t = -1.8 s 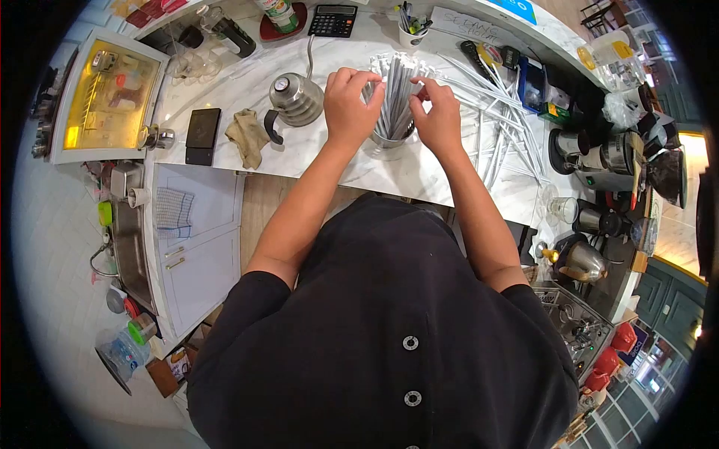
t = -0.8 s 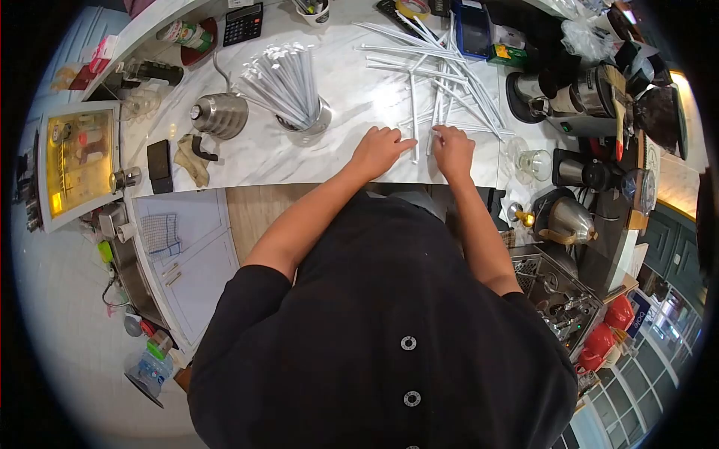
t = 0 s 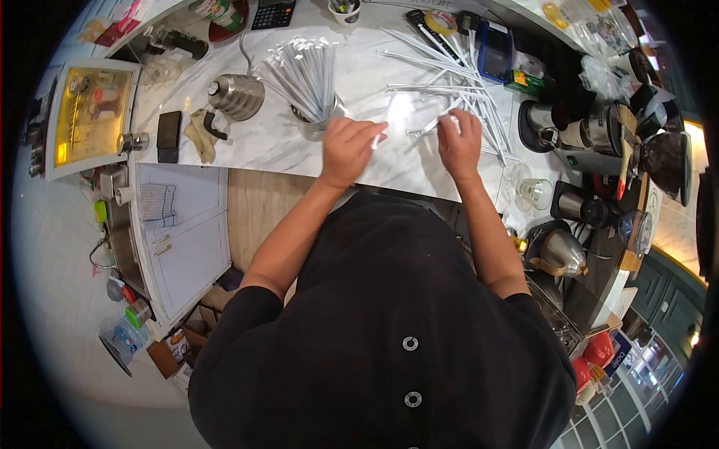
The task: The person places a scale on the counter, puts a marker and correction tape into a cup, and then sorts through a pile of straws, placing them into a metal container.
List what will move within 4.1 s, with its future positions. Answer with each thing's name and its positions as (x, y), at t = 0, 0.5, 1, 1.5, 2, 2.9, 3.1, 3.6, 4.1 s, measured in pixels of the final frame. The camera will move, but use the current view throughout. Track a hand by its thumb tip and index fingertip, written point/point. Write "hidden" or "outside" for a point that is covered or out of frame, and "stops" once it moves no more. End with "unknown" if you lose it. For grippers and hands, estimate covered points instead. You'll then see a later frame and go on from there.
white wrapped straw: (379, 135) (258, 114) (276, 103) (256, 97) (282, 102) hidden hidden hidden hidden
white wrapped straw: (438, 121) (379, 72) (309, 92) (313, 90) (318, 93) hidden hidden hidden hidden
white wrapped straw: hidden hidden hidden hidden hidden (441, 125) (441, 125) (417, 120) (326, 129)
white wrapped straw: hidden hidden hidden hidden hidden (467, 122) (467, 122) (463, 123) (430, 106)
left hand: (382, 139)/(385, 129) (244, 116)/(234, 122) (264, 96)/(253, 101) (240, 90)/(228, 98) (283, 86)/(272, 89) (397, 141)/(395, 127) (413, 142)/(412, 129) (397, 129)/(393, 125) (318, 118)/(309, 114)
right hand: (439, 128)/(439, 118) (391, 65)/(402, 61) (315, 80)/(319, 71) (317, 79)/(321, 69) (316, 77)/(318, 68) (458, 139)/(461, 135) (444, 154)/(454, 153) (473, 142)/(475, 140) (459, 116)/(464, 101)

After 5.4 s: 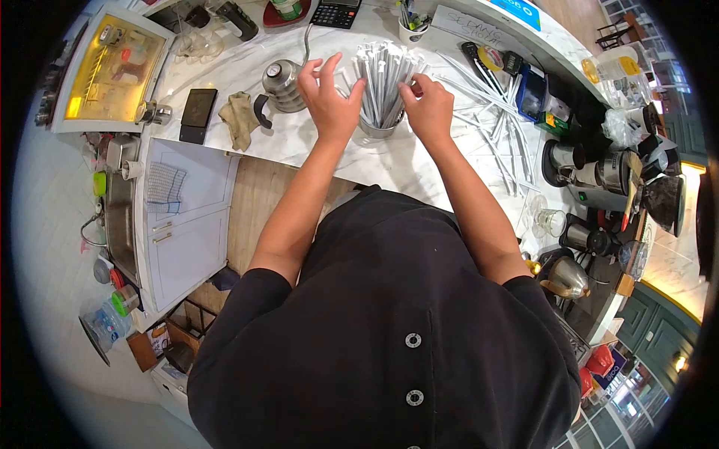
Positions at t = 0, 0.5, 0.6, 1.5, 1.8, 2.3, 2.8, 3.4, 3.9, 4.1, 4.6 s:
white wrapped straw: hidden hidden hidden (489, 155) (490, 155) (484, 143) (360, 114) (327, 105) (352, 100) (353, 98) hidden
white wrapped straw: hidden hidden hidden (517, 174) (519, 176) (495, 156) (478, 123) (416, 100) (397, 107) (399, 104) hidden
left hand: (363, 81)/(343, 61) (422, 154)/(424, 143) (434, 162)/(437, 155) (468, 158)/(468, 153) (469, 155)/(466, 151) (447, 145)/(441, 140) (300, 131)/(293, 130) (301, 100)/(295, 95) (347, 88)/(341, 80) (351, 85)/(344, 76) (377, 127)/(372, 108)
right hand: (401, 87)/(409, 79) (479, 149)/(484, 143) (487, 162)/(490, 157) (494, 171)/(495, 167) (494, 171)/(496, 169) (507, 155)/(508, 153) (498, 102)/(496, 99) (441, 80)/(440, 75) (409, 91)/(411, 86) (405, 85)/(409, 79) (452, 125)/(460, 119)

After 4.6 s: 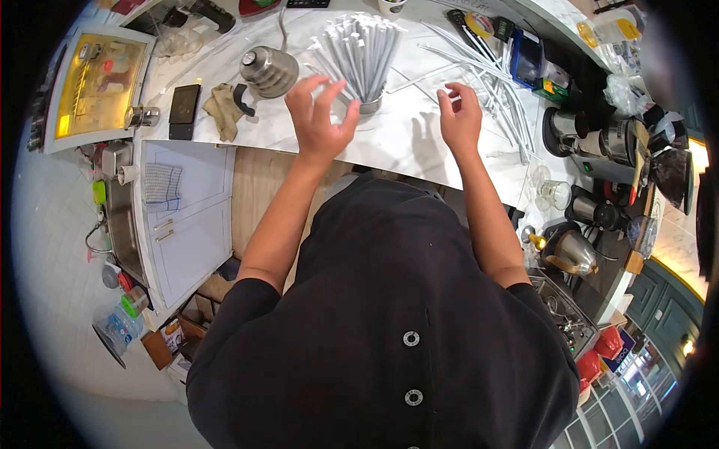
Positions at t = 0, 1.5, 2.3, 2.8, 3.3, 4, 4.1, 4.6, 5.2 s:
white wrapped straw: hidden (421, 94) (319, 71) (322, 70) (333, 73) hidden hidden hidden hidden
white wrapped straw: hidden (461, 88) (356, 68) (411, 138) (410, 134) (382, 68) (376, 76) hidden hidden
left hand: (353, 102)/(342, 83) (421, 98)/(420, 95) (313, 70)/(311, 66) (316, 67)/(315, 63) (327, 66)/(324, 64) (327, 66)/(324, 62) (329, 70)/(327, 66) (336, 81)/(315, 75) (419, 121)/(407, 92)
right hand: (438, 94)/(447, 87) (466, 95)/(467, 89) (402, 50)/(402, 43) (426, 106)/(421, 93) (410, 138)/(407, 133) (392, 68)/(398, 64) (383, 70)/(386, 65) (398, 71)/(403, 68) (466, 151)/(463, 148)

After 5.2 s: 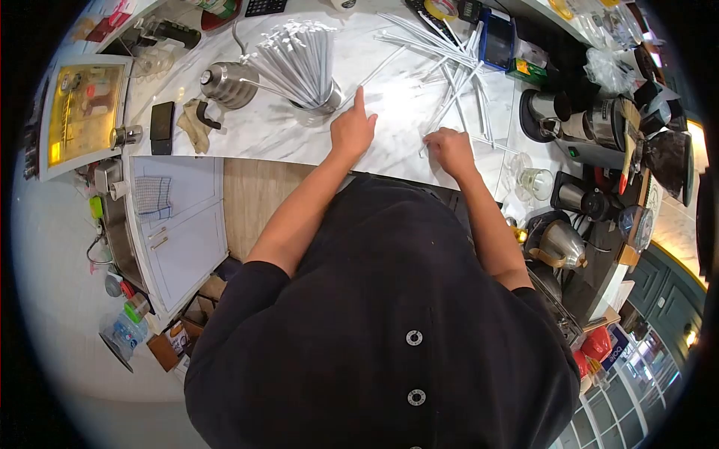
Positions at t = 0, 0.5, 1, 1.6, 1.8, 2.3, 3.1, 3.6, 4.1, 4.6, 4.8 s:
white wrapped straw: (382, 65) (390, 81) (374, 100) (265, 121) (236, 138) (236, 106) (263, 88) hidden hidden hidden hidden
white wrapped straw: (452, 101) (452, 113) (442, 124) (395, 96) (364, 104) (307, 97) (285, 88) hidden hidden hidden hidden
white wrapped straw: hidden hidden hidden hidden hidden hidden hidden hidden (433, 116) (426, 123) (401, 126)
white wrapped straw: hidden hidden hidden hidden hidden hidden hidden hidden (483, 141) (482, 135) (471, 114)
left hand: (375, 118)/(360, 89) (360, 109)/(355, 108) (344, 141)/(338, 138) (228, 158)/(224, 156) (211, 157)/(206, 154) (226, 103)/(215, 88) (268, 80)/(263, 53) (278, 97)/(240, 85) (412, 145)/(410, 128) (404, 139)/(402, 134) (394, 129)/(387, 123)
right hand: (429, 144)/(426, 141) (432, 136)/(429, 130) (459, 100)/(462, 95) (415, 76)/(419, 70) (391, 75)/(396, 67) (348, 62)/(357, 52) (307, 64)/(314, 55) (358, 82)/(365, 75) (457, 134)/(458, 128) (457, 131)/(456, 126) (466, 117)/(466, 112)

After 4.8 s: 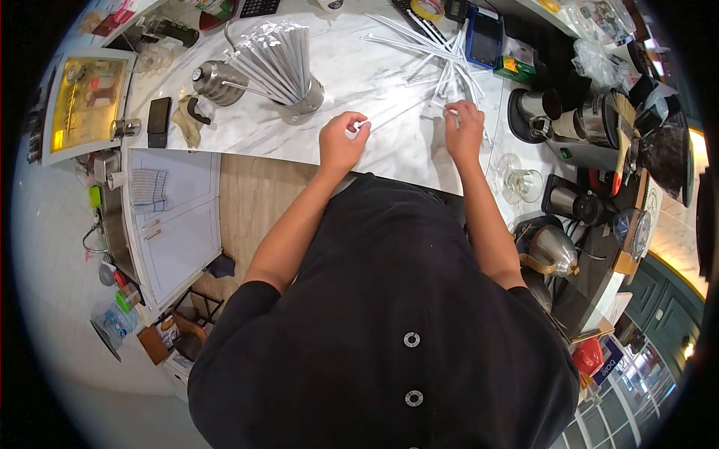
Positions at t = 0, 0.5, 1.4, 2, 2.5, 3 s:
metal straw container: (300, 101) (300, 101) (300, 101) (300, 101) (300, 101) (326, 108)
white wrapped straw: (376, 121) (328, 114) (201, 101) (245, 81) hidden hidden
white wrapped straw: (452, 110) (432, 85) (276, 68) (287, 70) hidden hidden
left hand: (369, 124)/(363, 119) (309, 110)/(301, 108) (187, 100)/(178, 100) (238, 64)/(229, 64) (251, 93)/(253, 86) (302, 96)/(306, 89)
right hand: (447, 113)/(446, 108) (438, 80)/(441, 75) (286, 59)/(292, 50) (286, 57)/(291, 51) (307, 93)/(306, 84) (334, 110)/(336, 99)

